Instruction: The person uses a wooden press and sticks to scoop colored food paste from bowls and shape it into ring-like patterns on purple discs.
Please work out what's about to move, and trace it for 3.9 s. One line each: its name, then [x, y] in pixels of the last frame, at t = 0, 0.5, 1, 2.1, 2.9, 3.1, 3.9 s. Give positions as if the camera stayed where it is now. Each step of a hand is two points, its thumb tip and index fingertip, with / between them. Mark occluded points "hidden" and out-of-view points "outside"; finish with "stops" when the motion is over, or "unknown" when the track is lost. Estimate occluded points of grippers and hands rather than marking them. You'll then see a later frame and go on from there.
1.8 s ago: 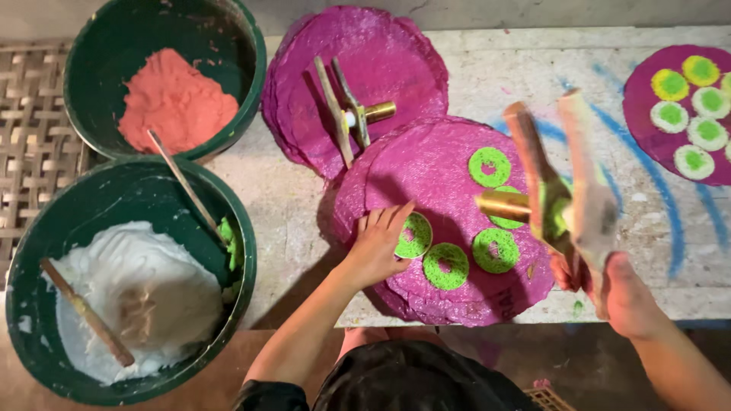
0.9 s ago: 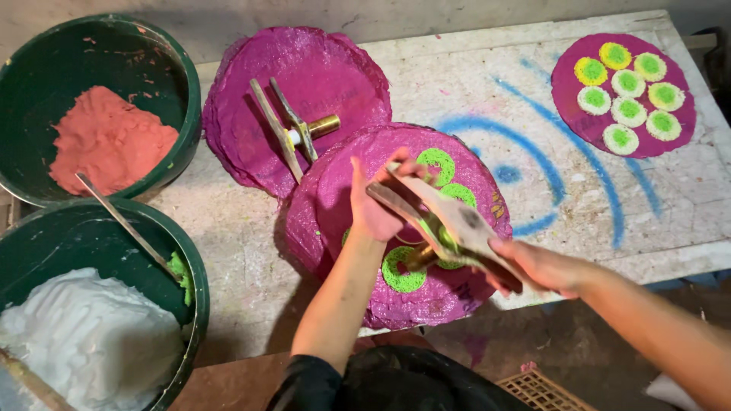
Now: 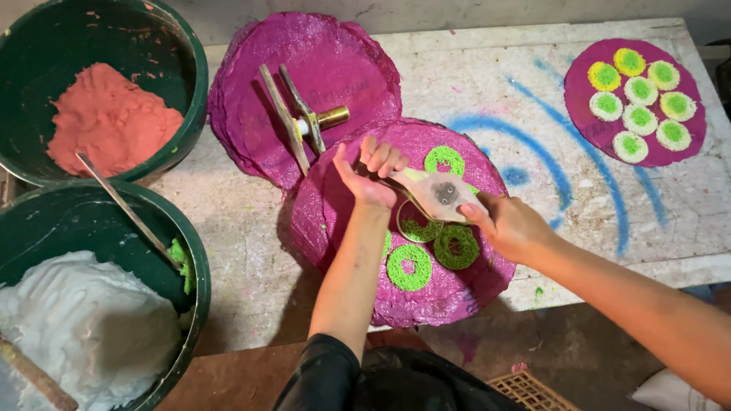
wooden press with wide brass nozzle: [439, 198] [457, 208] [560, 221] outside [14, 388] [20, 402] outside
thin ring mold: [419, 221] [419, 221] [422, 219] [385, 162] stops
thin wooden scooping stick: [128, 210] [128, 210] [128, 210] [128, 210] [128, 210] [128, 210] [68, 195]
lump of green paste: [182, 263] [182, 263] [182, 263] [182, 263] [182, 263] [184, 246] [159, 276]
left hand: [340, 144]/[364, 163] [367, 160]/[391, 170] [429, 246]/[410, 186] outside [62, 389]/[36, 376] [65, 397]/[2, 404] [48, 404]/outside
right hand: [463, 207]/[467, 203] [494, 213]/[496, 227] [603, 263]/[559, 281] outside [135, 315]/[114, 311] [194, 286]/[196, 285] [136, 248]/[134, 245]

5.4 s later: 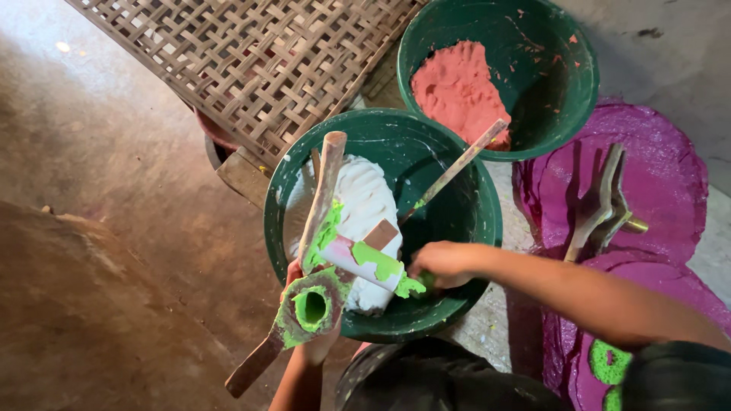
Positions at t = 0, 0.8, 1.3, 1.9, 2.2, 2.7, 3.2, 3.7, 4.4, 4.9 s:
wooden press with wide brass nozzle: [320, 274] [316, 274] [317, 276] [314, 277] [316, 275] [316, 276] [317, 271] [322, 242] [457, 265] [457, 264]
thin wooden scooping stick: [457, 168] [457, 168] [457, 168] [457, 168] [457, 168] [511, 195] [503, 228] [558, 242] [710, 374] outside
lump of green paste: [425, 277] [426, 231] [437, 220] [426, 217] [426, 217] [426, 217] [425, 226] stops
left hand: [340, 285]/[316, 255] [337, 288]/[316, 261] [338, 290]/[316, 261] [339, 290]/[317, 263] [338, 286]/[319, 261] [341, 291]/[316, 261] [334, 287]/[315, 258] [345, 264]/[316, 233] [477, 299]/[474, 257] [469, 280]/[472, 243]
right hand: [434, 287]/[413, 280] [432, 256]/[436, 254] [449, 254]/[422, 253] [417, 256]/[416, 249] [416, 196]/[408, 187] [466, 208]/[458, 201] [468, 237]/[461, 226] [516, 254]/[490, 254] [526, 316]/[522, 306] [539, 326]/[535, 318]

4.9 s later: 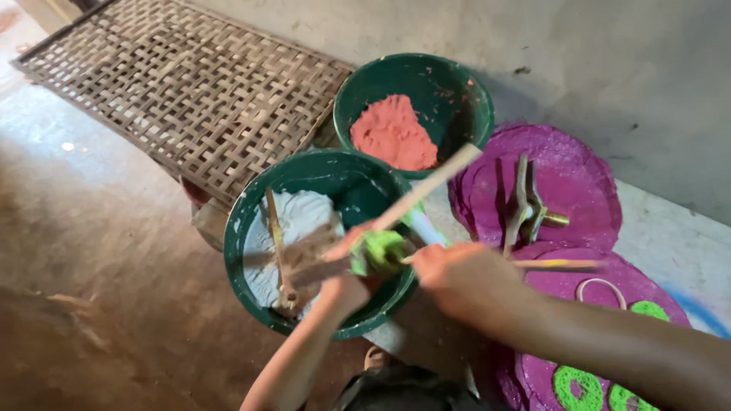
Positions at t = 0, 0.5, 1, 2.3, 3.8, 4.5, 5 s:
wooden press with wide brass nozzle: [375, 242] [347, 203] [346, 206] [331, 232] [303, 182] [320, 224] [565, 350]
thin wooden scooping stick: [503, 264] [437, 292] [465, 247] [464, 222] [414, 253] [453, 212] [436, 221]
left hand: [387, 254]/[384, 223] [360, 217]/[339, 188] [356, 226]/[345, 195] [362, 251]/[344, 209] [324, 201]/[292, 170] [338, 252]/[330, 230] [546, 375]/[551, 342]
right hand: [432, 271]/[430, 267] [418, 283]/[396, 252] [436, 256]/[421, 239] [403, 242]/[403, 238] [388, 252]/[363, 223] [398, 224]/[393, 187] [662, 394]/[666, 379]

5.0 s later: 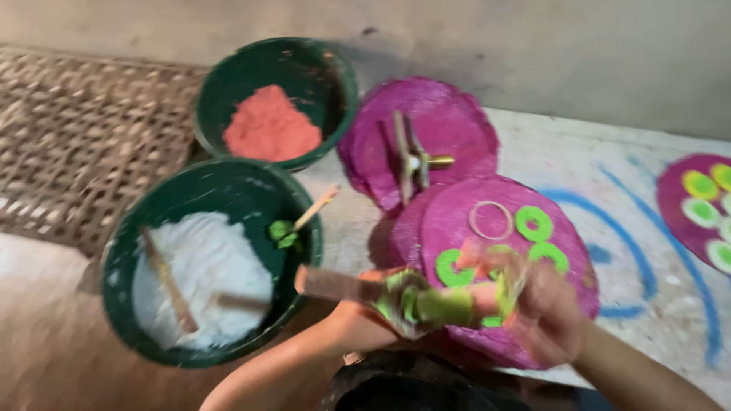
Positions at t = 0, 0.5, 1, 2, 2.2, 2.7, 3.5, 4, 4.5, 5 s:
wooden press with wide brass nozzle: [428, 303] [562, 326] [600, 288] [588, 273] [538, 270] [527, 240] [504, 238] [484, 235] [586, 268] [634, 298]
thin ring mold: [491, 220] [491, 220] [491, 220] [479, 247] [475, 243] [475, 243] [475, 243] [475, 243] [480, 244] [477, 292]
purple disc with green rings: [500, 265] [500, 265] [492, 275] [502, 282] stops
left hand: [430, 327]/[430, 296] [540, 360]/[562, 322] [440, 226]/[414, 205] [475, 276]/[459, 216] [469, 199]/[485, 209] [451, 200]/[462, 186] [437, 188]/[447, 188] [422, 175]/[432, 177] [481, 281]/[464, 220] [475, 325]/[465, 264]
right hand: [492, 316]/[489, 303] [590, 378]/[607, 285] [619, 370]/[587, 339] [629, 330]/[562, 304] [579, 312]/[526, 324] [575, 250]/[554, 296] [535, 247]/[542, 287] [513, 248]/[514, 282] [645, 319]/[581, 319] [693, 361]/[606, 335]

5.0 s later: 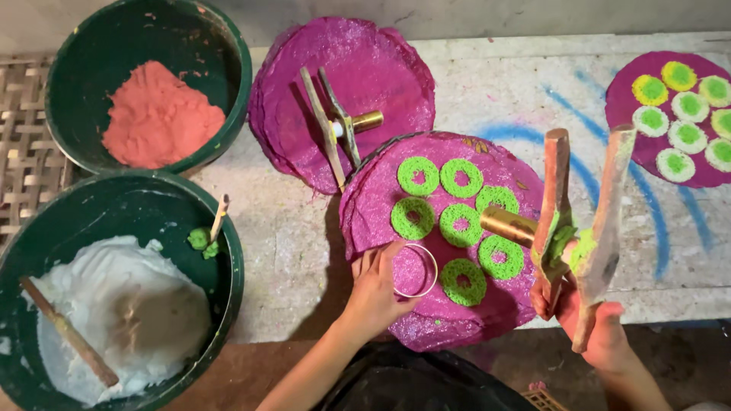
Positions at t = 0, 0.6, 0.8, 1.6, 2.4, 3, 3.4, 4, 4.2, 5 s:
wooden press with wide brass nozzle: [571, 245] [448, 266] [425, 255] [413, 254] [556, 256] [471, 172] [359, 84] [365, 92] stops
wooden press with narrow brass nozzle: [335, 128] [335, 128] [335, 128] [335, 128] [335, 128] [335, 128] [335, 128] [321, 86] [328, 83] [539, 248]
thin ring mold: [412, 271] [406, 283] [406, 283] [406, 283] [408, 275] [322, 263] [275, 297] [282, 293] stops
left hand: [419, 298]/[399, 237] [333, 202]/[373, 203] [311, 204]/[340, 218] [311, 202]/[332, 217] [423, 298]/[393, 244] [349, 282]/[295, 250] [301, 305]/[252, 278] [315, 265]/[276, 238] [379, 233]/[333, 198] [352, 239]/[335, 220]
right hand: [627, 311]/[547, 284] [491, 267]/[494, 313] [462, 262]/[475, 288] [443, 267]/[439, 266] [607, 311]/[549, 316] [498, 211]/[479, 223] [367, 108]/[382, 89] [303, 105]/[320, 83] [336, 129]/[328, 102] [546, 298]/[501, 291]

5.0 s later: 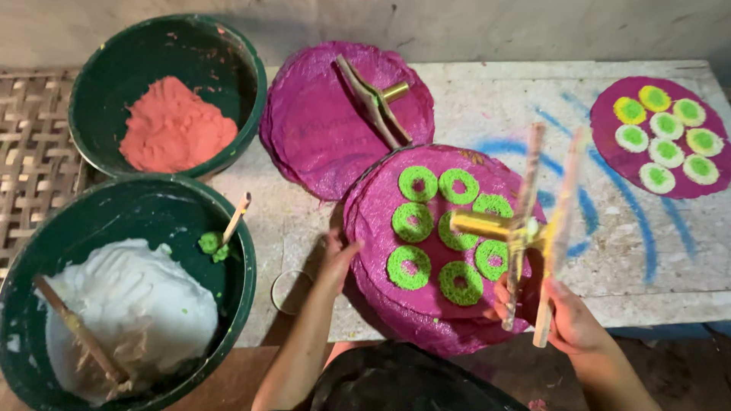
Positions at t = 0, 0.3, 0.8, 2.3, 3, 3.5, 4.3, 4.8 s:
wooden press with narrow brass nozzle: [539, 234] [451, 266] [429, 244] [440, 167] [431, 162] [477, 165] [487, 151] [474, 148]
left hand: [360, 236]/[343, 219] [345, 188]/[403, 176] [344, 179]/[368, 198] [361, 99]/[374, 116] [364, 90]/[379, 103] [414, 104]/[428, 120] [432, 137]/[436, 155] [454, 182]/[459, 135]
right hand: [549, 274]/[506, 274] [495, 281]/[482, 314] [468, 255]/[472, 283] [474, 174]/[475, 193] [462, 171]/[463, 195] [505, 175]/[507, 175] [528, 166]/[521, 186] [520, 193]/[516, 182]

